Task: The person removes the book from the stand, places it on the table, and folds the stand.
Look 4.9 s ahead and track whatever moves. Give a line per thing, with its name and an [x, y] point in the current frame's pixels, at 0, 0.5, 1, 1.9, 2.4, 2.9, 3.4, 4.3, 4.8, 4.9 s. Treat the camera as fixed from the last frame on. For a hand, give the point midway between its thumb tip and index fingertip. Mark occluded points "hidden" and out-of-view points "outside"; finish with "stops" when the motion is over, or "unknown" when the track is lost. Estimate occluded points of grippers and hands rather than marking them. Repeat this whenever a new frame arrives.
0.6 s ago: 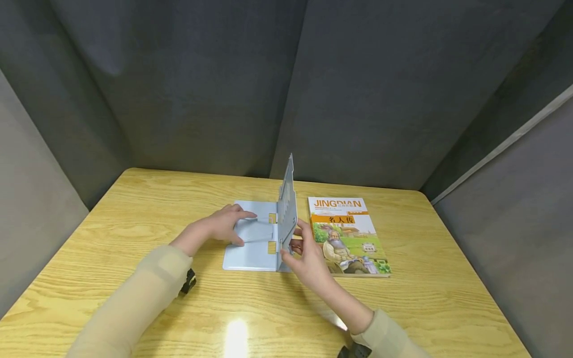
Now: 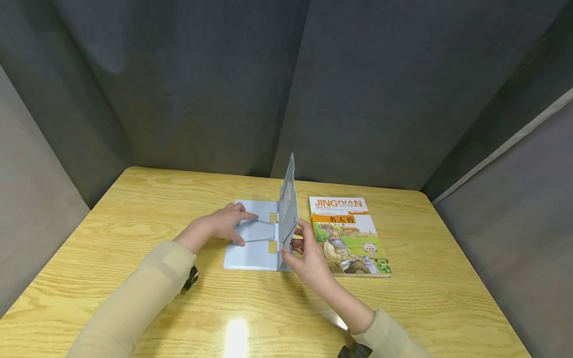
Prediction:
light blue unicorn book stand: [277, 226] [277, 226] [277, 225] [276, 225] [274, 223] [269, 219] [265, 218] [257, 222] stops
left hand: [262, 230] [262, 231] [258, 223] [264, 208] [276, 199] [278, 195] [267, 197] [240, 205] [228, 212] [227, 213]
right hand: [295, 234] [295, 234] [294, 233] [291, 233] [286, 233] [280, 234] [276, 236] [292, 228] [294, 224] [294, 224]

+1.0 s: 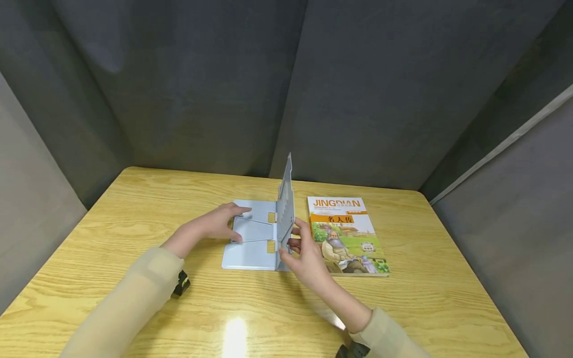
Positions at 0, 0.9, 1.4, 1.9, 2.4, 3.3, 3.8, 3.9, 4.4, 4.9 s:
light blue unicorn book stand: [275, 225] [274, 225] [272, 223] [267, 218] [263, 218] [255, 222] [251, 223] [250, 223] [248, 225] [246, 227]
left hand: [256, 223] [262, 208] [274, 199] [275, 194] [265, 197] [239, 205] [226, 212] [225, 213] [217, 221] [215, 225]
right hand: [292, 233] [289, 233] [284, 233] [278, 234] [274, 236] [290, 228] [292, 224] stops

